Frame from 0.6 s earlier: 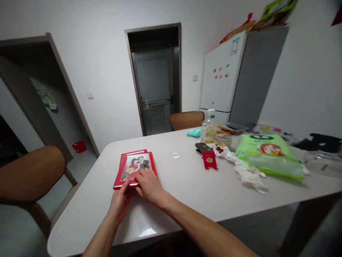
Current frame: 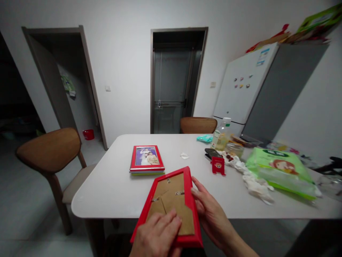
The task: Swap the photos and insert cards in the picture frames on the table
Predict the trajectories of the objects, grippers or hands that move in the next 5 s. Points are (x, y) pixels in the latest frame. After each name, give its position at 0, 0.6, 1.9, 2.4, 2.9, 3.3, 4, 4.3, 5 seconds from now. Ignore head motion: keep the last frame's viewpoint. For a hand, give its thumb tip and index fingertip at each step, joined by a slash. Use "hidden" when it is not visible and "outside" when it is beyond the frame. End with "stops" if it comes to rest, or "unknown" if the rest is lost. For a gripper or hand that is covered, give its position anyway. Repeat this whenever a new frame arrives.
red picture frame: (169, 208) (151, 202) (149, 191) stops
brown frame backing board: (170, 204) (146, 198) (144, 191) (143, 191) (143, 191) (144, 191) (144, 191) (144, 191) (138, 190)
left hand: (176, 240)/(185, 220) (166, 226)/(172, 219) (143, 216)/(139, 211) (144, 219)/(137, 214) stops
right hand: (194, 186)/(189, 175) (168, 194)/(165, 182) (152, 182)/(152, 180) (139, 183)/(140, 184) (147, 177)/(146, 178) (147, 177)/(146, 176) (148, 175)/(148, 174) (146, 174)/(145, 171) (148, 203)/(145, 194)

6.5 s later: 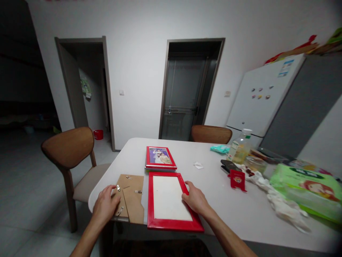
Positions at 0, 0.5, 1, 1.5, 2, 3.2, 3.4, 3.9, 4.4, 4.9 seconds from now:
brown frame backing board: (129, 198) (121, 196) stops
photo of couple with red dress: (170, 198) (164, 190) (142, 195) (147, 199) (148, 197) (174, 197) (174, 198) (172, 200) stops
left hand: (119, 195)/(118, 187) (176, 213)/(179, 196) (129, 203)/(127, 193) (133, 211)/(133, 201) (144, 219)/(152, 205) (163, 225)/(165, 208) (163, 225)/(164, 209) (165, 225)/(168, 216) (155, 226)/(159, 207) (111, 219)/(115, 202)
right hand: (185, 194)/(185, 182) (178, 185)/(182, 171) (187, 192)/(186, 183) (187, 192)/(186, 186) (174, 197)/(172, 188) (181, 188)/(178, 180) (180, 187)/(176, 182) (177, 188)/(181, 188) (172, 191)/(174, 185) (128, 220)/(128, 204)

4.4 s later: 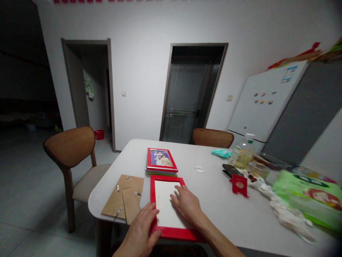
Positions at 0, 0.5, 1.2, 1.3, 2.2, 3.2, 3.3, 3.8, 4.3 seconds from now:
brown frame backing board: (126, 198) (126, 196) (172, 203) (172, 203) (170, 200) (170, 199) (170, 200) (170, 199) (169, 205)
left hand: (156, 229)/(160, 209) (111, 219)/(116, 203) (166, 227)/(166, 208) (167, 226)/(166, 208) (168, 236)/(167, 217) (165, 231)/(164, 209) (165, 230)/(164, 209) (163, 233)/(164, 211) (160, 241)/(163, 215)
right hand: (173, 194)/(175, 187) (128, 221)/(128, 205) (191, 222)/(181, 208) (191, 222)/(182, 208) (181, 198)/(180, 201) (176, 227)/(169, 219) (176, 230)/(169, 220) (178, 238)/(170, 228) (158, 200)/(153, 201)

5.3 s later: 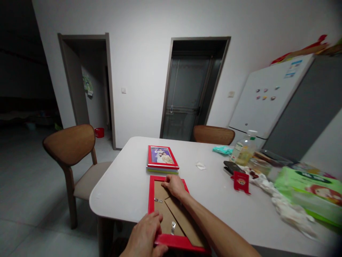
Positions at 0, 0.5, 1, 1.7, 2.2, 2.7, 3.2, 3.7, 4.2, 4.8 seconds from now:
red picture frame: (173, 212) (172, 212) (173, 194) (204, 200) (216, 197) stops
red picture frame: (162, 157) (162, 157) (162, 157) (162, 157) (162, 157) (163, 155) (165, 169) (180, 178) (168, 202) (168, 202)
brown frame backing board: (172, 210) (171, 210) (172, 191) hidden hidden hidden hidden hidden hidden hidden
photo of couple with red dress: hidden hidden hidden (204, 197) (216, 196) stops
purple wedding photo with cream card: (162, 156) (162, 156) (162, 156) (162, 156) (162, 156) (163, 155) (165, 167) hidden hidden hidden
left hand: (160, 251)/(163, 222) (168, 254)/(170, 227) (175, 229)/(175, 220) (197, 226)/(184, 192) (208, 223)/(205, 203) (167, 181)/(162, 177) (159, 172)/(159, 174) (169, 200)/(173, 184) (175, 232)/(186, 221) (163, 236)/(163, 219)
right hand: (163, 183)/(166, 183) (165, 180)/(167, 182) (190, 184)/(187, 181) (215, 191)/(213, 180) (227, 190)/(222, 185) (171, 171)/(168, 164) (165, 187)/(163, 184) (189, 172)/(186, 164) (184, 201)/(179, 187) (183, 201)/(177, 196)

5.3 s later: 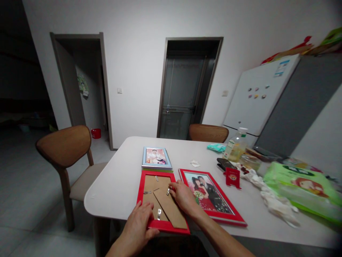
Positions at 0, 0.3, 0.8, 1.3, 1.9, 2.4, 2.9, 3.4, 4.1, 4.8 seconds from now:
red picture frame: (160, 200) (159, 199) (160, 200) (159, 201) (159, 201) (159, 199) (160, 200) (164, 212) (163, 201) (165, 201)
brown frame backing board: (160, 198) (159, 196) (159, 197) (158, 199) (159, 199) (157, 197) (160, 197) (152, 188) (125, 194) (115, 195)
left hand: (154, 232)/(154, 208) (156, 233)/(155, 209) (154, 232)/(156, 208) (155, 234)/(156, 210) (154, 232)/(157, 208) (153, 233)/(156, 212) (153, 227)/(155, 210) (145, 196)/(142, 185) (115, 197)/(115, 185) (139, 219)/(145, 208)
right hand: (171, 190)/(170, 190) (163, 214)/(158, 210) (156, 198)/(152, 197) (150, 186)/(150, 185) (157, 185)/(154, 178) (161, 235)/(163, 219) (170, 210)/(166, 197) (165, 198)/(160, 183) (179, 194)/(176, 185) (180, 192)/(179, 178)

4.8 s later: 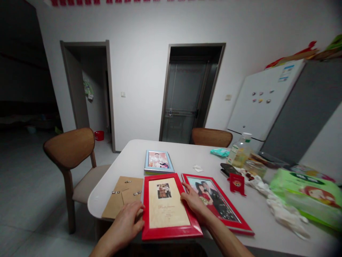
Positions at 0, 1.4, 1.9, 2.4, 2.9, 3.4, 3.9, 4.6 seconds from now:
purple wedding photo with cream card: (167, 203) (145, 199) (145, 196) (139, 173) (170, 196) (169, 199) (167, 198) (163, 201)
left hand: (141, 222)/(147, 211) (133, 217)/(137, 198) (137, 219)/(147, 206) (125, 181)/(127, 175) (149, 204)/(146, 191) (154, 225)/(156, 209) (154, 226)/(157, 210) (157, 225)/(161, 219)
right hand: (183, 196)/(182, 182) (180, 198)/(179, 196) (178, 202)/(176, 192) (161, 197)/(157, 193) (179, 189)/(175, 182) (176, 192)/(171, 184) (173, 189)/(168, 183) (168, 198)/(167, 189)

